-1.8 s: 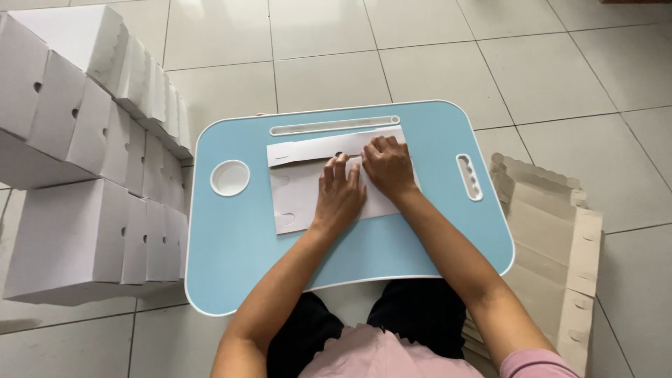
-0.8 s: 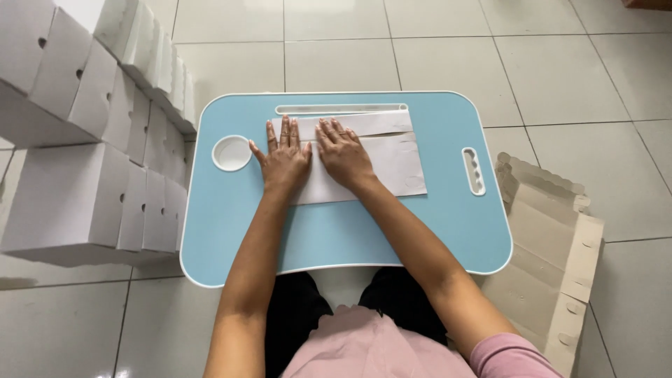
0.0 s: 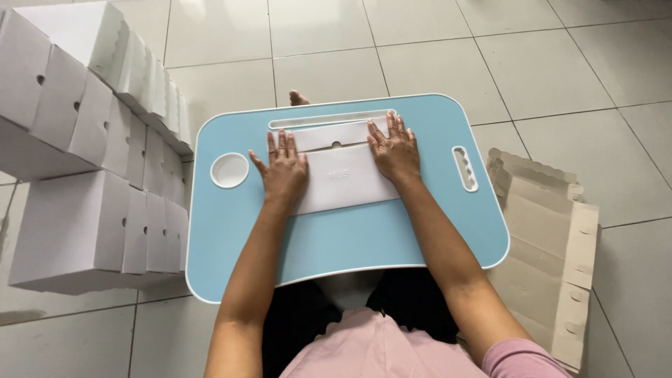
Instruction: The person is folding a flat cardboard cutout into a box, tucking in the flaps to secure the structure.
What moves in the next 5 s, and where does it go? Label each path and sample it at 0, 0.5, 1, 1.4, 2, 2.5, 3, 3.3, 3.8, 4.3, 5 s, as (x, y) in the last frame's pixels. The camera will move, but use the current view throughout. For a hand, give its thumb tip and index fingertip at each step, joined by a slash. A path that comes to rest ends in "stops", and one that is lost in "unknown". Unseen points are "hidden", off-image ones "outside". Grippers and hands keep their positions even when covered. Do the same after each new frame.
left hand: (304, 157)/(291, 136) (357, 161)/(352, 136) (315, 160)/(303, 137) (299, 160)/(287, 138) (298, 157)/(283, 137) (293, 159)/(281, 137) (312, 157)/(304, 134) (300, 154)/(288, 133) (343, 167)/(340, 143) (317, 168)/(310, 145) (306, 167)/(298, 142)
right hand: (368, 138)/(371, 123) (367, 138)/(372, 121) (323, 157)/(325, 136) (371, 139)/(380, 120) (356, 139)/(376, 117) (362, 136)/(377, 115) (365, 132)/(379, 113) (316, 146)/(320, 123) (359, 133)/(366, 115) (349, 138)/(357, 119) (375, 147)/(378, 129)

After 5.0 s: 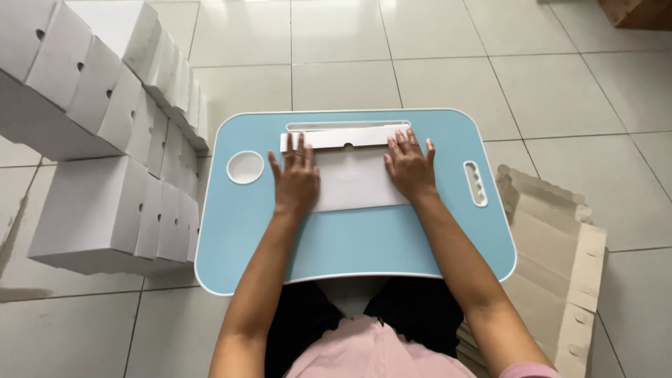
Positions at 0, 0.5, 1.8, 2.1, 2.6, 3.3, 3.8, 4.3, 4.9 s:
white and brown cardboard box cutout: (350, 168) (345, 166) (358, 189) (360, 188) (359, 190) (358, 195) (357, 191) (355, 188) (351, 186)
left hand: (316, 168)/(311, 144) (370, 197)/(364, 163) (335, 269)/(325, 247) (355, 253)/(357, 217) (315, 265)/(289, 227) (294, 276)/(297, 273) (322, 272)/(322, 257) (375, 303)/(394, 261) (369, 294)/(394, 260)
right hand: (384, 154)/(388, 138) (386, 151)/(382, 144) (396, 262)/(399, 249) (357, 256)/(360, 225) (424, 256)/(439, 224) (437, 258)/(436, 259) (398, 263)/(391, 239) (394, 258)/(391, 238) (422, 192)/(419, 170)

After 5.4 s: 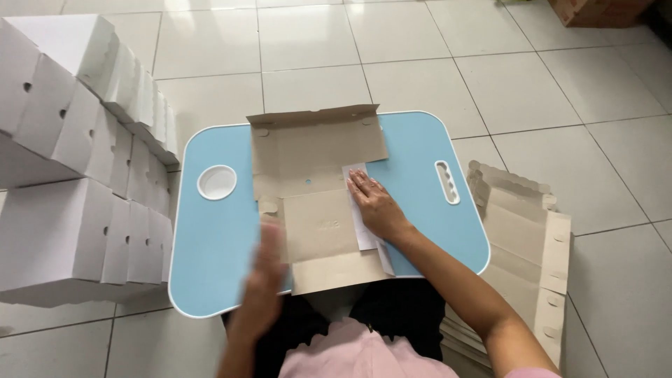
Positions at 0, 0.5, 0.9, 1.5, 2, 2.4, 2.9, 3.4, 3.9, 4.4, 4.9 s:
left hand: (283, 269)/(277, 235) (281, 216)/(269, 187) (313, 210)/(309, 178) (351, 206)/(353, 182) (350, 205)/(351, 182) (266, 159)/(267, 137) (294, 150)/(298, 136) (292, 153)/(259, 122) (301, 152)/(278, 116) (285, 139)/(267, 115) (304, 283)/(276, 243)
right hand: (360, 199)/(349, 179) (360, 196)/(346, 180) (361, 194)/(346, 178) (398, 140)/(396, 117) (344, 135)/(337, 130) (341, 139)/(331, 128) (342, 142)/(330, 127) (338, 133)/(372, 101) (321, 136)/(335, 110) (342, 121)/(345, 108) (383, 274)/(387, 221)

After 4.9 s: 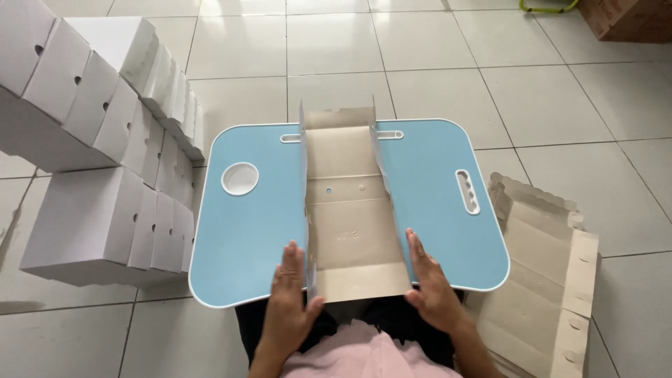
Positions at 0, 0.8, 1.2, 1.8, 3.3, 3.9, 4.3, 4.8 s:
white and brown cardboard box cutout: (345, 202) (348, 197) (347, 197) (342, 206) (330, 197) (330, 197) (336, 199) (368, 192)
left hand: (325, 294)/(299, 251) (334, 298)/(334, 268) (317, 280)/(316, 258) (294, 267)/(295, 237) (363, 279)/(366, 258) (366, 279)/(369, 259) (378, 286)/(388, 252) (346, 260)/(347, 233)
right hand: (406, 293)/(412, 236) (391, 292)/(391, 265) (398, 283)/(392, 263) (400, 261)/(399, 256) (373, 264)/(364, 253) (373, 264)/(380, 240) (381, 261)/(374, 253) (424, 240)/(426, 226)

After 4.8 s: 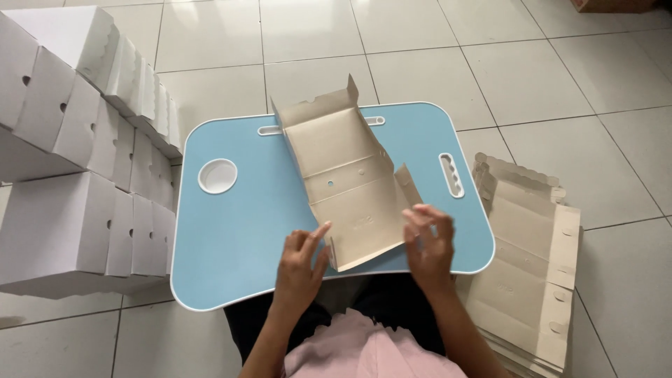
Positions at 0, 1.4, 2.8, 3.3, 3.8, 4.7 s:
white and brown cardboard box cutout: (346, 181) (351, 182) (323, 177) (314, 154) (318, 158) (321, 160)
left hand: (328, 251)/(327, 224) (339, 259)/(329, 234) (372, 147)/(351, 158) (342, 149)/(347, 150) (350, 160)/(355, 156) (364, 169)/(367, 163)
right hand: (406, 225)/(407, 212) (354, 269)/(347, 253) (372, 188)/(384, 202) (365, 152)/(364, 161) (367, 153)/(368, 161) (367, 147)/(367, 151)

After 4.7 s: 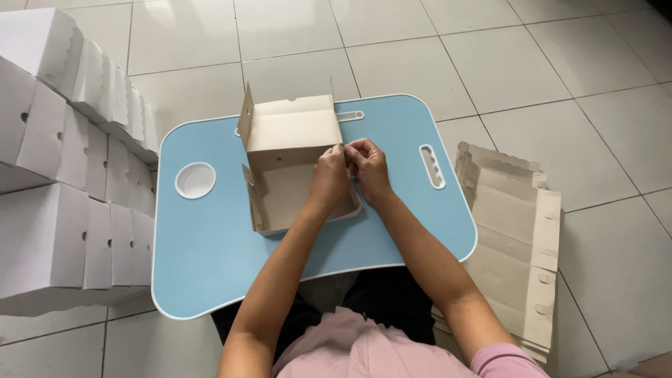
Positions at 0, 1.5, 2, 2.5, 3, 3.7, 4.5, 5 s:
white and brown cardboard box cutout: (299, 161) (320, 158) (315, 154) (306, 147) stops
left hand: (343, 168)/(346, 161) (278, 175)/(270, 160) (263, 174)/(260, 162) (258, 171)/(251, 158) (258, 167)/(254, 163) stops
right hand: (346, 146)/(346, 149) (270, 165)/(276, 165) (275, 165)/(274, 164) (272, 167)/(263, 160) (276, 169)/(265, 160) (278, 167)/(268, 159) (274, 169)/(264, 161) (270, 168)/(262, 162)

